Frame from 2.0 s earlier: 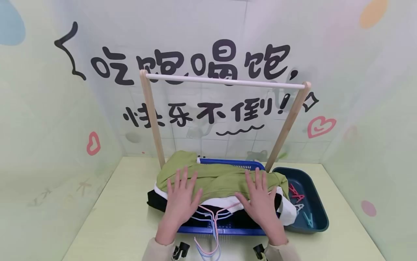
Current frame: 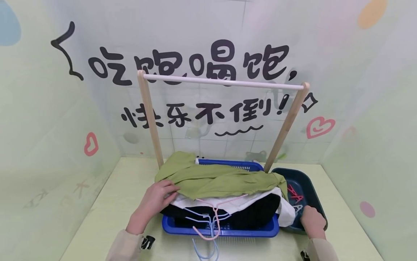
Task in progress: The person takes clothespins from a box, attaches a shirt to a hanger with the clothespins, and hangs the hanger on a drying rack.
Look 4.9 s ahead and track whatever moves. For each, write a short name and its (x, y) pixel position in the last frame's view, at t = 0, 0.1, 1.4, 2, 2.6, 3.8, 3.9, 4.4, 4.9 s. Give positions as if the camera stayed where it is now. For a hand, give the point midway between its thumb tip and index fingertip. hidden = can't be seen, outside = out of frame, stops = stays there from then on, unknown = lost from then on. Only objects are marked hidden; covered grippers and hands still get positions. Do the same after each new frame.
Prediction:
pink hanger: (216, 207) (216, 204) (227, 167) (227, 167) (229, 168) (228, 171) stops
teal clothespin: hidden hidden (264, 186) (233, 183) (198, 182) (190, 175) stops
left hand: (173, 191) (173, 189) (178, 174) (179, 174) (178, 176) stops

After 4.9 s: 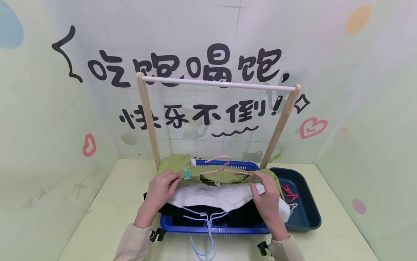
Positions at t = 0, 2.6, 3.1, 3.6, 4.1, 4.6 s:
teal clothespin: hidden (293, 213) (293, 213) (297, 199) (277, 181) (262, 174)
right hand: (246, 177) (290, 216) (289, 214) (295, 199) (275, 181) (262, 174)

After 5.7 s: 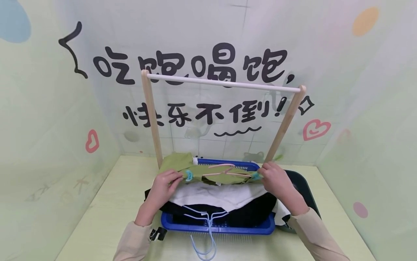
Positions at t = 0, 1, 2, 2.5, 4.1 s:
green T-shirt: (218, 175) (219, 173) (237, 168) (246, 156) (246, 159)
pink hanger: (225, 173) (226, 170) (246, 137) (255, 108) (253, 115)
teal clothespin: (189, 175) (188, 173) (211, 137) (220, 110) (224, 111)
teal clothespin: (257, 175) (261, 172) (282, 158) (294, 134) (286, 145)
left hand: (178, 178) (179, 175) (200, 140) (208, 116) (198, 134)
right hand: (255, 173) (261, 174) (282, 164) (296, 144) (303, 167)

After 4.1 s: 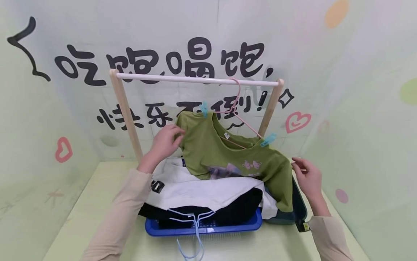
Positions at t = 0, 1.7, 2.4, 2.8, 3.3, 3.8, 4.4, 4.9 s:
white T-shirt: (205, 192) (200, 192) (200, 192) (198, 186) (197, 182) stops
light blue hanger: (196, 217) (195, 217) (195, 215) (198, 198) (199, 182) (201, 174) stops
gray clothespin: hidden hidden hidden (291, 209) (291, 211) (270, 209) (216, 193) (192, 194)
left hand: (178, 135) (150, 205) (147, 203) (149, 193) (152, 185) stops

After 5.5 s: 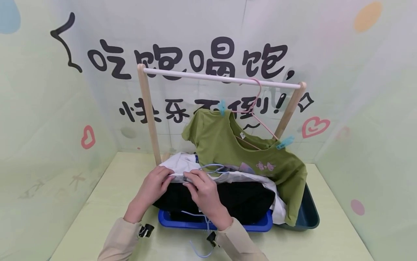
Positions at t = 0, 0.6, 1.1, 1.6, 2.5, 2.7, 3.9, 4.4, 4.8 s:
right hand: (178, 179) (173, 176) (173, 175) (200, 183) (275, 197) (284, 200) unknown

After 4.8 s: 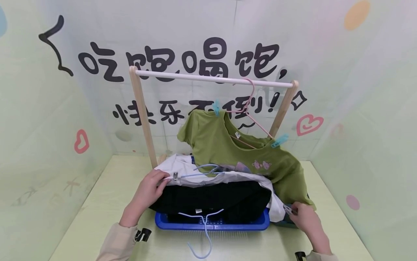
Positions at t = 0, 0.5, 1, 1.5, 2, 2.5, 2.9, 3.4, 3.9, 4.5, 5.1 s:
white T-shirt: (208, 178) (208, 179) (208, 179) (208, 179) (206, 180) (206, 179) (206, 180) (206, 179) (211, 169) (221, 157) (222, 150)
light blue hanger: (210, 172) (210, 172) (210, 173) (210, 174) (210, 174) (210, 174) (211, 174) (210, 173) (216, 148) (225, 118) (229, 98)
gray clothespin: (175, 175) (175, 176) (175, 176) (176, 177) (175, 177) (175, 177) (175, 177) (174, 175) (178, 148) (189, 116) (195, 93)
gray clothespin: (289, 210) (282, 203) (270, 192) (248, 175) (238, 172) (237, 172) (239, 173) (240, 171) (249, 153) (262, 127) (263, 111)
left hand: (164, 178) (164, 179) (164, 179) (164, 180) (164, 180) (163, 180) (163, 180) (163, 178) (168, 153) (178, 122) (182, 100)
right hand: (285, 214) (275, 204) (263, 191) (244, 175) (235, 173) (232, 172) (234, 176) (237, 176) (245, 162) (256, 139) (257, 122)

